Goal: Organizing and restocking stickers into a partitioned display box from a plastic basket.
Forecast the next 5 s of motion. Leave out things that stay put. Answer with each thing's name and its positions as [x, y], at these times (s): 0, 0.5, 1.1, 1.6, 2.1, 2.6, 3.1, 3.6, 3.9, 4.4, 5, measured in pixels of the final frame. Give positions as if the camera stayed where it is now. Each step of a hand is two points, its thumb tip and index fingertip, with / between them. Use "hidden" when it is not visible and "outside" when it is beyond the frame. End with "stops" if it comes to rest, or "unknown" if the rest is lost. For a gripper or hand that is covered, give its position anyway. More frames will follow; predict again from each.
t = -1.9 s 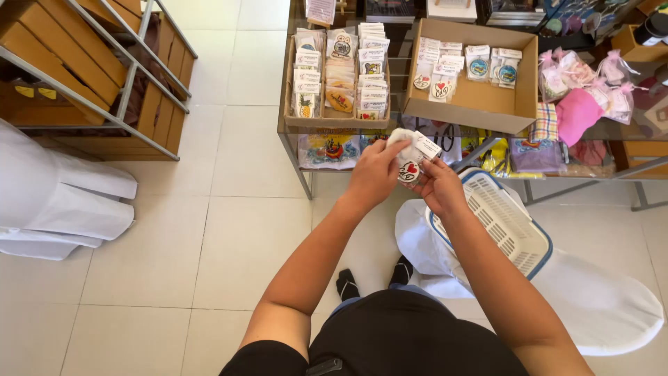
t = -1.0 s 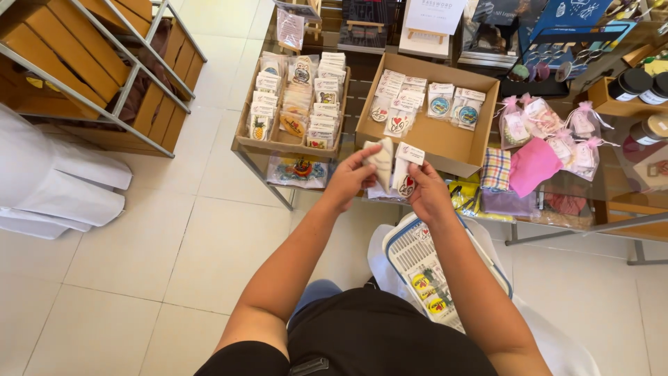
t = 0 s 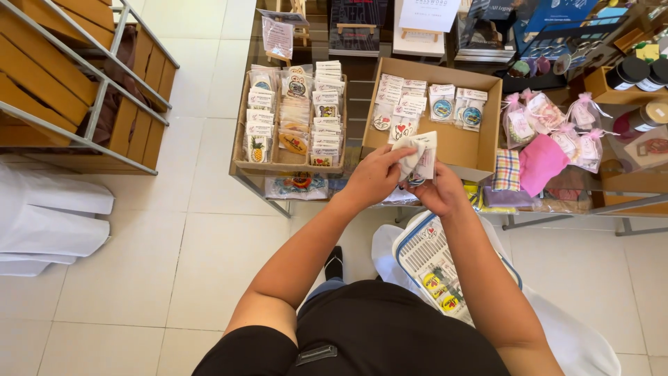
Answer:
white wiping cloth: [408, 155] [360, 122] [362, 97] [368, 101] [379, 107] [459, 187] [446, 257] [427, 249] [426, 248] [441, 255] [473, 240]
round heart-logo keychain packet: [422, 160] [397, 144] [394, 130] [395, 125] [403, 131] [381, 122] stops
heart-logo keychain packet: [432, 232] [432, 232] [432, 232] [432, 232] [432, 232] [432, 232] [432, 232] [432, 232] [435, 242] [459, 256] [476, 243]
left hand: [398, 168]/[416, 152] [355, 138]/[368, 118] [357, 110]/[365, 89] [363, 112]/[372, 91] [373, 119]/[382, 97] [450, 200]/[463, 180] [442, 262]/[448, 246] [427, 259]/[430, 247] [426, 253]/[423, 241] [438, 264]/[445, 252] [466, 259]/[483, 245]
right hand: [428, 156]/[418, 152] [407, 136]/[412, 127] [400, 125]/[409, 119] [405, 126]/[406, 110] [407, 131]/[405, 117] [490, 209]/[495, 199] [478, 270]/[477, 265] [443, 254]/[446, 251] [435, 244]/[442, 246] [457, 255]/[455, 256] [483, 242]/[477, 237]

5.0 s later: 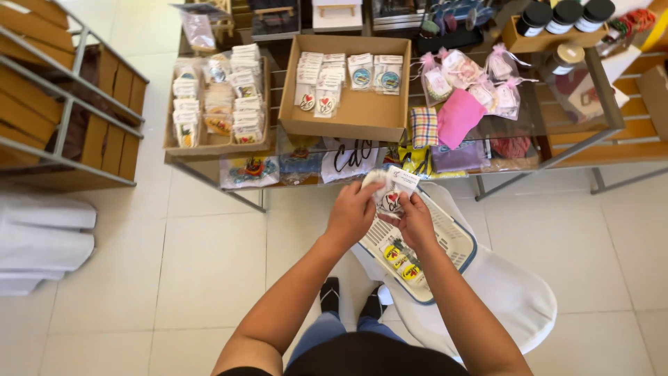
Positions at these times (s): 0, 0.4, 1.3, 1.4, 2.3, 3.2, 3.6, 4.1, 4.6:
white wiping cloth: [374, 183] [337, 156] [288, 103] [290, 99] [318, 71] [313, 73] [321, 88] [306, 64] [269, 49]
heart-logo keychain packet: [397, 193] [357, 181] [350, 109] [356, 104] [360, 86] [316, 57] [317, 71] [302, 67] [299, 69]
left hand: [371, 202]/[382, 186] [334, 179]/[345, 159] [287, 123]/[295, 100] [289, 117]/[296, 95] [314, 87]/[320, 64] [304, 90]/[318, 74] [305, 101]/[324, 95] [297, 79]/[309, 62] [269, 70]/[277, 49]
right hand: [404, 193]/[400, 189] [371, 177]/[366, 171] [371, 119]/[378, 112] [375, 113]/[381, 105] [372, 118]/[390, 87] [350, 64]/[339, 61] [354, 73]/[341, 79] [340, 63]/[322, 71] [325, 87]/[327, 73]

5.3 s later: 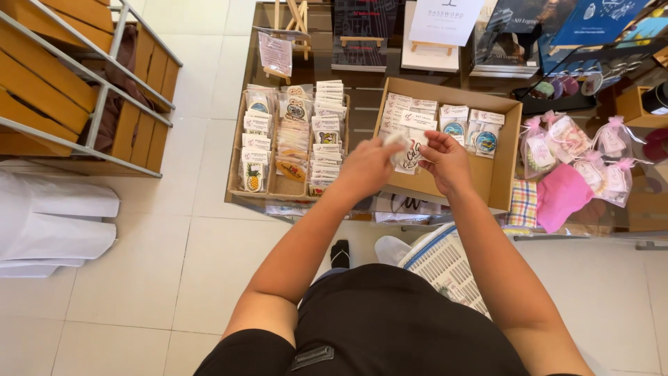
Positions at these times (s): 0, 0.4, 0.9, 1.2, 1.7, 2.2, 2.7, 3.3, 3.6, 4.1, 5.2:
white wiping cloth: [397, 143] [386, 112] [411, 118] [404, 118] [382, 112] [386, 110] [399, 118] [421, 123] [421, 126] [434, 134] [422, 126]
heart-logo keychain packet: [414, 144] [415, 145] [419, 149] [419, 149] [422, 132] [410, 132] [410, 145] [426, 147] [426, 147] hidden hidden
heart-logo keychain packet: hidden [453, 149] [453, 149] [455, 147] [455, 144] [455, 144] [455, 144] [455, 149] [452, 153] [461, 131] [439, 116]
left hand: [387, 160]/[405, 149] [378, 134]/[396, 114] [402, 136]/[422, 118] [397, 137]/[415, 117] [377, 133]/[392, 111] [380, 129]/[395, 108] [391, 134]/[408, 115] [412, 141]/[430, 121] [414, 142]/[432, 122] [425, 150]/[443, 133] [409, 146]/[430, 136]
right hand: [418, 148]/[428, 134] [400, 167]/[402, 153] [434, 154]/[434, 148] [444, 152]/[451, 146] [399, 158]/[401, 153] [406, 129]/[410, 121] [407, 136]/[409, 128] [447, 155]/[469, 150] [443, 160]/[457, 157] [441, 140]/[447, 132] [434, 131]/[438, 120]

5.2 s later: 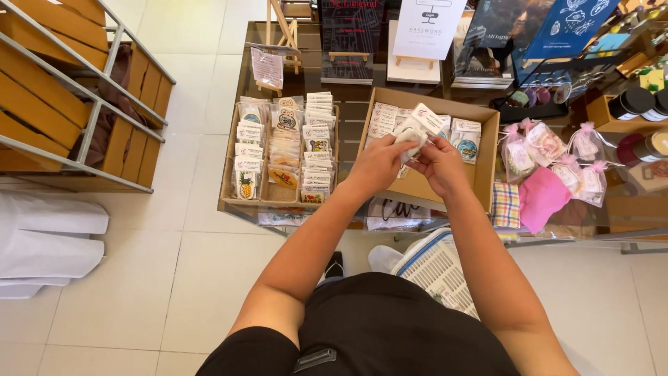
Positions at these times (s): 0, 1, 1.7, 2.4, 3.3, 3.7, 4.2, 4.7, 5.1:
white wiping cloth: [409, 139] [392, 132] [395, 156] [414, 232] [469, 334] [448, 319] [435, 301] [434, 304] [438, 308]
heart-logo keychain packet: [424, 128] [400, 172] stops
yellow pineapple souvenir packet: [436, 310] [436, 310] [436, 310] [436, 310] [436, 310] [436, 310] [436, 310] [433, 311] [456, 313]
left hand: [398, 157]/[417, 147] [381, 149]/[400, 134] [393, 173]/[407, 153] [408, 249]/[418, 232] [455, 355]/[472, 334] [443, 335]/[450, 315] [430, 316]/[438, 299] [429, 318]/[437, 302] [433, 322]/[442, 306]
right hand: [421, 144]/[424, 134] [407, 174]/[414, 160] [438, 168]/[435, 156] [454, 253]/[455, 241] [491, 351]/[491, 340] [461, 325]/[461, 320] [440, 304]/[446, 299] [444, 309]/[444, 309] [458, 311]/[460, 311]

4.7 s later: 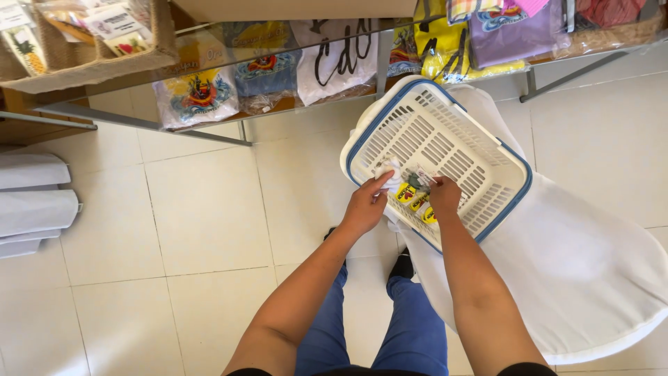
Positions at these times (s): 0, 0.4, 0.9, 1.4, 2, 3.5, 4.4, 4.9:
white wiping cloth: [388, 175] [384, 178] [343, 167] [289, 204] [80, 206] outside outside outside
yellow pineapple souvenir packet: [411, 188] [434, 182] [399, 206] [255, 274] [174, 275] outside outside outside
left hand: [383, 195]/[393, 172] [379, 199]/[390, 174] [353, 197]/[356, 168] [301, 208]/[308, 194] [93, 219]/[91, 202] outside outside outside
right hand: [432, 183]/[433, 182] [446, 179]/[449, 179] [449, 167]/[451, 166] [381, 157]/[378, 164] [320, 170]/[297, 165] [277, 29]/outside [251, 22]/outside [279, 43]/[272, 6]

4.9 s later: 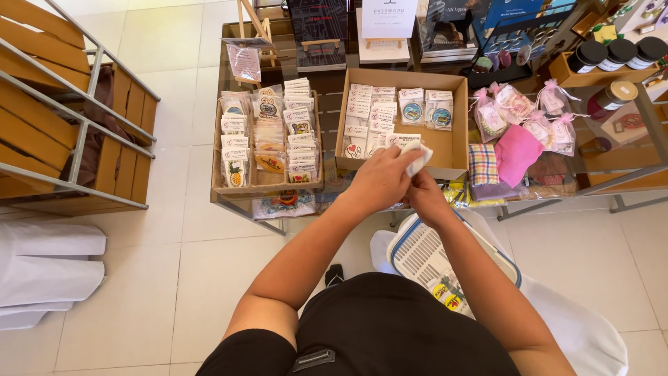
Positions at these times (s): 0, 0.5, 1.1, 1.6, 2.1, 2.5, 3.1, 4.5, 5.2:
white wiping cloth: [416, 157] [389, 152] [382, 173] [363, 194] [364, 197] [368, 195] hidden hidden [374, 166]
yellow pineapple souvenir packet: [406, 147] [401, 167] [398, 161] [399, 159] [414, 160] [421, 156] [437, 155] [401, 153] [383, 146]
yellow pineapple souvenir packet: hidden hidden hidden [376, 155] [390, 160] [394, 154] [394, 143] [369, 156] [350, 147]
left hand: [404, 172]/[421, 153] [379, 167]/[395, 147] [373, 187]/[387, 178] [376, 164]/[376, 158] [376, 162]/[379, 160] [380, 155]/[383, 154] [378, 142]/[383, 140] [353, 151]/[357, 148] [370, 177]/[372, 157]
right hand: [402, 185]/[402, 169] [404, 179]/[411, 149] [408, 160]/[402, 152] [412, 161]/[409, 158] [429, 161]/[421, 158] [420, 166]/[427, 159] [448, 152]/[441, 154] [412, 149]/[386, 138] [399, 133]/[365, 139]

